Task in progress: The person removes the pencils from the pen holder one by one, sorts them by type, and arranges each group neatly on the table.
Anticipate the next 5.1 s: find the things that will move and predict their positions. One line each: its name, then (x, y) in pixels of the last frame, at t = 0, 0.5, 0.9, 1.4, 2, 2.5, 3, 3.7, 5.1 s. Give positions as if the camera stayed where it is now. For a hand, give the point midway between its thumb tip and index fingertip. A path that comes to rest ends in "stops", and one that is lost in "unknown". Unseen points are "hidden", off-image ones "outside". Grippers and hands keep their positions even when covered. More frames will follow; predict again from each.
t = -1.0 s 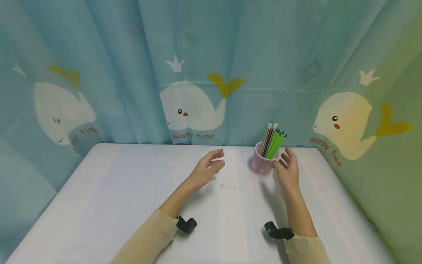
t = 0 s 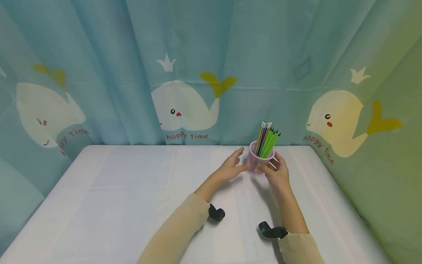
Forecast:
pink pen holder with pencils: (259, 158) (257, 159) (252, 163) (243, 167) (233, 170) (224, 174) (215, 177) (208, 185) (204, 189)
left hand: (247, 156) (251, 159) (244, 163) (235, 163) (228, 166) (219, 170) (209, 174) (201, 181) (199, 186)
right hand: (268, 159) (266, 160) (261, 161) (251, 164) (241, 168) (231, 170) (223, 174) (214, 181) (211, 169)

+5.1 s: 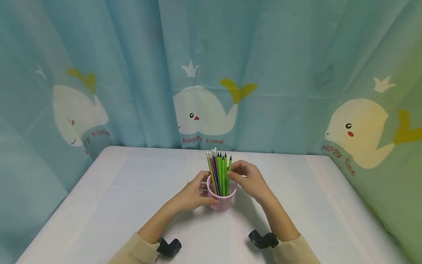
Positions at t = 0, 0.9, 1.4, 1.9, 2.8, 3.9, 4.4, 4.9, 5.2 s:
green pencil: (229, 176) (235, 169) (238, 169) (246, 165) (253, 169) (246, 185) (245, 189) stops
right hand: (228, 173) (237, 164) (242, 160) (251, 155) (257, 154) (245, 169) (244, 174) stops

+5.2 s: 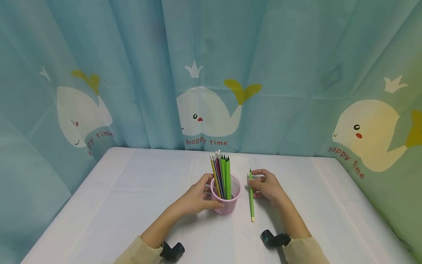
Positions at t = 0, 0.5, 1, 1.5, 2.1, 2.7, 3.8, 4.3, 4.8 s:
green pencil: hidden hidden hidden (229, 178) (229, 178) (231, 178) (237, 178) (243, 173) (249, 168)
right hand: (250, 178) (249, 182) (248, 176) (238, 171) (229, 174) (231, 176) (237, 173) (246, 167) (252, 163)

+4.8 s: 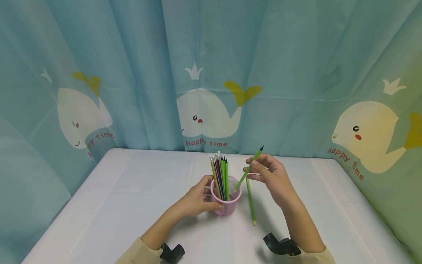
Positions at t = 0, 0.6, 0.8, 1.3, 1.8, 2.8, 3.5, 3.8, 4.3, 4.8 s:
green pencil: (249, 169) (254, 169) (256, 170) (258, 173) (259, 174) (259, 177) (259, 185) (259, 187) (259, 190) (258, 192)
right hand: (251, 164) (257, 160) (258, 159) (257, 160) (258, 160) (259, 164) (259, 170) (258, 173) (258, 175) (256, 178)

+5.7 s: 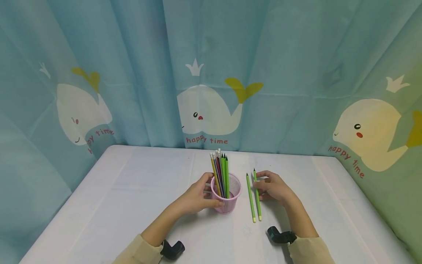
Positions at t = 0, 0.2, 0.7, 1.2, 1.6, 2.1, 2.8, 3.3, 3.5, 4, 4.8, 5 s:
green pencil: hidden hidden hidden hidden (227, 177) (227, 177) (227, 177) (227, 177) (228, 177) (231, 176) (239, 171) (240, 170)
right hand: (254, 181) (254, 182) (254, 182) (253, 178) (251, 175) (244, 174) (232, 174) (227, 177) (228, 176) (232, 173) (242, 165) (245, 163)

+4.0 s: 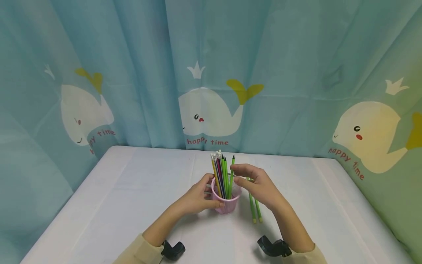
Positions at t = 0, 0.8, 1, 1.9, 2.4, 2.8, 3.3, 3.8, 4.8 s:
green pencil: (231, 177) (239, 172) (240, 171) (248, 167) (252, 169) (254, 170) (257, 172) (259, 171) (262, 174)
right hand: (233, 174) (242, 166) (245, 164) (255, 156) (257, 158) (257, 159) (260, 160) (263, 157) (264, 160)

